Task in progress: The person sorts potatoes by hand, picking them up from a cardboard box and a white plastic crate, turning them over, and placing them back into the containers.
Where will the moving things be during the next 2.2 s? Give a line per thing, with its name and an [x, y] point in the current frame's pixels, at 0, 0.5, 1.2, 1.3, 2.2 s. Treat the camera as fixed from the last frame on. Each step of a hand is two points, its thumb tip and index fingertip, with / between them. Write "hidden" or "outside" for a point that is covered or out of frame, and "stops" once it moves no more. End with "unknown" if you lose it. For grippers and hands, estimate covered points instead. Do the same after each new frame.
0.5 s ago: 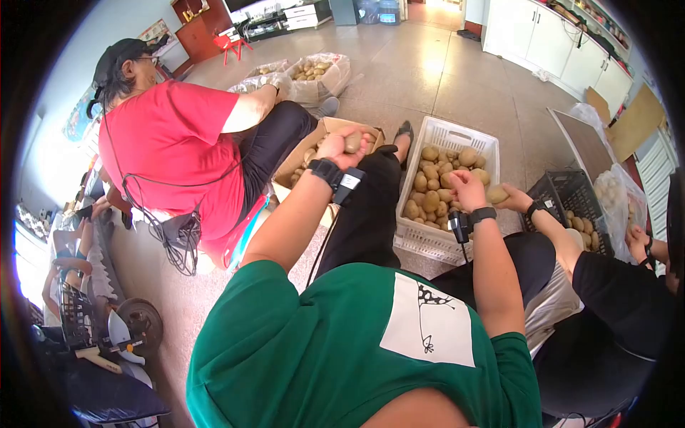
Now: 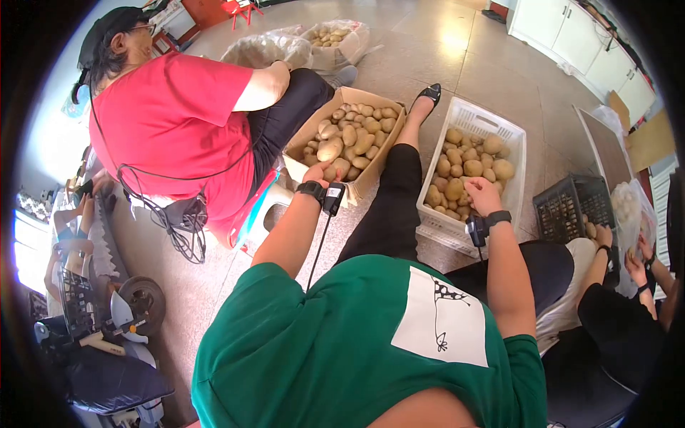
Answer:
left hand: [328, 160]/[330, 165] [330, 155]/[331, 158] [337, 138]/[339, 140] [347, 151]/[340, 148] [342, 140]/[344, 143]
right hand: [466, 184]/[467, 183] [461, 204]/[466, 202] [471, 215]/[475, 213] [470, 212]/[474, 210] [462, 212]/[467, 211]

